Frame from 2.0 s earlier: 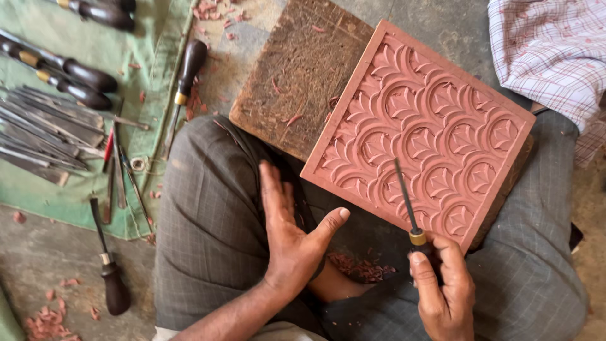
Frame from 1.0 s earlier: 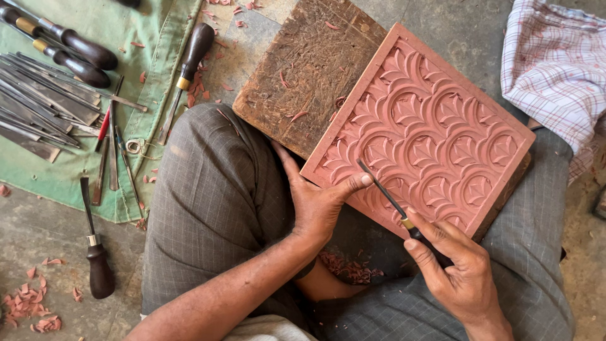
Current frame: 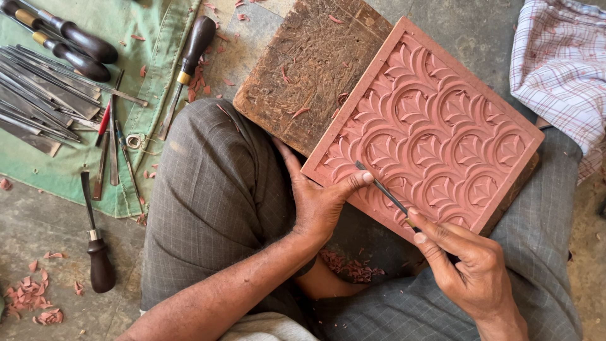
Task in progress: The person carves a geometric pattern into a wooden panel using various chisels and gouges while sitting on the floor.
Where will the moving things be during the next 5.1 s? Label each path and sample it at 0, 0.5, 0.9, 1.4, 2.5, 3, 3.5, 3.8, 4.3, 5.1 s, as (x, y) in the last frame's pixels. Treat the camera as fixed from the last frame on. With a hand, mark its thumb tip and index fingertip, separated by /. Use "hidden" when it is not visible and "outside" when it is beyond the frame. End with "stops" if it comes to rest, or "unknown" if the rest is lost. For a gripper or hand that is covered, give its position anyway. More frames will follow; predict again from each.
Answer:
narrow chisel with dark handle and brass ferrule: (406, 213) (406, 211) (405, 210) (408, 212) (396, 212) (416, 198) (395, 217) (393, 215) (388, 212) (388, 218)
right hand: (418, 237)/(416, 209) (420, 236)/(416, 210) (417, 235)/(415, 209) (418, 236)/(420, 207) (405, 236)/(406, 208) (418, 223)/(426, 192) (401, 241)/(404, 212) (400, 241)/(402, 211) (395, 237)/(398, 207) (396, 244)/(399, 215)

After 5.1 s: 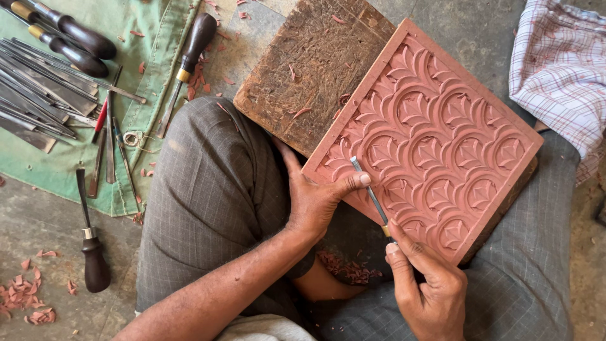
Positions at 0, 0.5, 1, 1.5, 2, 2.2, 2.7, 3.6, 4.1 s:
narrow chisel with dark handle and brass ferrule: (384, 223) (380, 219) (375, 226) (376, 224) (369, 220) (388, 204) (375, 221) (375, 222) (370, 221)
left hand: (366, 178)/(289, 127) (362, 173)/(290, 126) (361, 181)/(283, 128) (359, 180)/(285, 127) (356, 175)/(288, 129) (354, 174)/(308, 133) (372, 185)/(281, 87) (369, 181)/(287, 84) (366, 189)/(292, 82)
right hand: (391, 248)/(395, 220) (387, 242)/(392, 212) (377, 255)/(382, 227) (378, 250)/(381, 224) (375, 243)/(379, 217) (388, 233)/(396, 206) (378, 248)/(384, 221) (375, 250)/(382, 223) (371, 250)/(381, 222)

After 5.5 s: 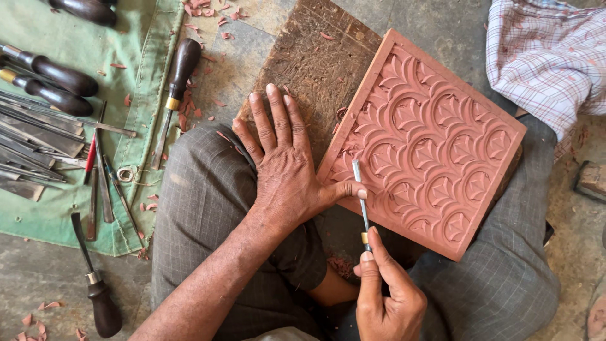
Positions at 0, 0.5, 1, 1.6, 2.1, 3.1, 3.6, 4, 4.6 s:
narrow chisel with dark handle and brass ferrule: (366, 230) (363, 226) (367, 227) (362, 229) (364, 223) (363, 225) (391, 216) (363, 228) (364, 222)
left hand: (367, 195)/(282, 99) (364, 189)/(283, 99) (365, 196)/(284, 98) (366, 192)/(288, 97) (368, 184)/(287, 95) (368, 186)/(289, 96) (362, 171)/(285, 95) (368, 192)/(291, 97) (369, 186)/(289, 95)
right hand: (365, 256)/(373, 231) (363, 252)/(371, 225) (363, 256)/(376, 225) (359, 257)/(366, 229) (365, 248)/(375, 218) (364, 256)/(371, 222) (387, 246)/(400, 215) (363, 256)/(371, 226) (365, 247)/(372, 216)

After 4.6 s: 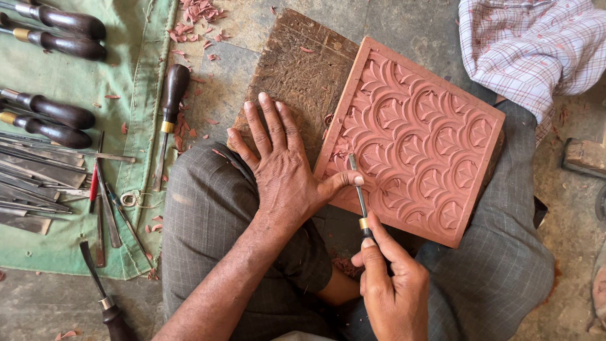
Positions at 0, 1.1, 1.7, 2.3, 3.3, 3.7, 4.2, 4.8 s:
narrow chisel with dark handle and brass ferrule: (364, 219) (402, 218) (373, 222) (372, 222) (361, 221) (371, 216) (394, 236) (393, 268)
left hand: (364, 183)/(276, 106) (346, 170)/(278, 107) (365, 190)/(280, 117) (366, 188)/(281, 117) (360, 181)/(279, 116) (349, 164)/(278, 114) (343, 154)/(280, 109) (370, 278)/(383, 238)
right hand: (367, 243)/(370, 212) (405, 250)/(412, 215) (376, 245)/(381, 220) (371, 246)/(377, 221) (355, 246)/(365, 221) (366, 242)/(377, 215) (392, 261)/(402, 236) (401, 281)/(407, 262)

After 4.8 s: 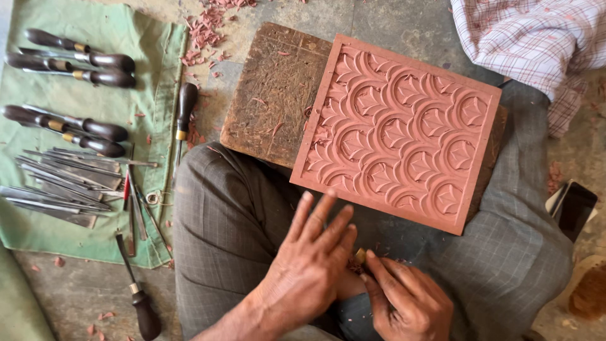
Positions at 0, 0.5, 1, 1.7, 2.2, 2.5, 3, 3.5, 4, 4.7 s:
narrow chisel with dark handle and brass ferrule: (360, 257) (422, 266) (481, 255) (433, 229) (402, 221) (378, 233) (352, 224) (332, 251) (323, 245) (326, 245)
wide gouge with dark handle and brass ferrule: (181, 135) (181, 135) (181, 135) (181, 135) (181, 135) (181, 135) (181, 135) (181, 147) (124, 125) (285, 74)
left hand: (335, 266)/(348, 227) (336, 235)/(342, 189) (375, 221)/(364, 198) (358, 202)/(352, 174) (346, 189)/(335, 187) (338, 227)/(324, 223) (96, 220)/(89, 215) (198, 167)/(173, 179) (144, 156)/(142, 149) (324, 103)/(311, 99)
right hand: (370, 271)/(372, 251) (433, 286)/(442, 260) (476, 274)/(504, 260) (434, 254)/(442, 231) (401, 246)/(413, 219) (387, 258)/(393, 231) (365, 236)/(359, 218) (355, 258)/(339, 231) (356, 252)/(348, 225) (352, 251)/(350, 229)

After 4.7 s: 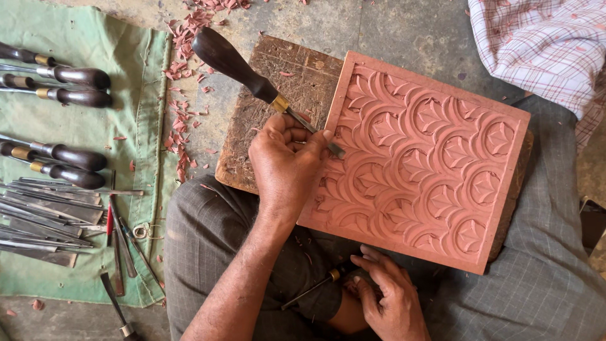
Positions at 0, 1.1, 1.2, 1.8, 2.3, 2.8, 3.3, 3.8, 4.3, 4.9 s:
narrow chisel with dark handle and brass ferrule: (332, 276) (331, 276) (330, 276) (330, 275) (327, 281) (357, 285) (383, 309) outside outside (392, 317)
wide gouge with dark handle and brass ferrule: (279, 102) (249, 117) (263, 106) (290, 86) (106, 208) (129, 215) (138, 211) stops
left hand: (325, 132)/(309, 127) (299, 146)/(286, 137) (309, 137)/(297, 127) (330, 125)/(317, 120) (154, 249)/(149, 225) (125, 254)/(122, 244) (134, 220)/(125, 221) (357, 313)/(353, 322) (320, 311)/(329, 319) (330, 294)/(317, 252)
right hand: (361, 281)/(358, 257) (361, 278)/(359, 256) (359, 279)/(357, 257) (352, 284)/(351, 257) (351, 285)/(336, 264) (353, 295)/(354, 279) (377, 329)/(383, 296) outside/(370, 328) outside/(364, 340) outside/(389, 312)

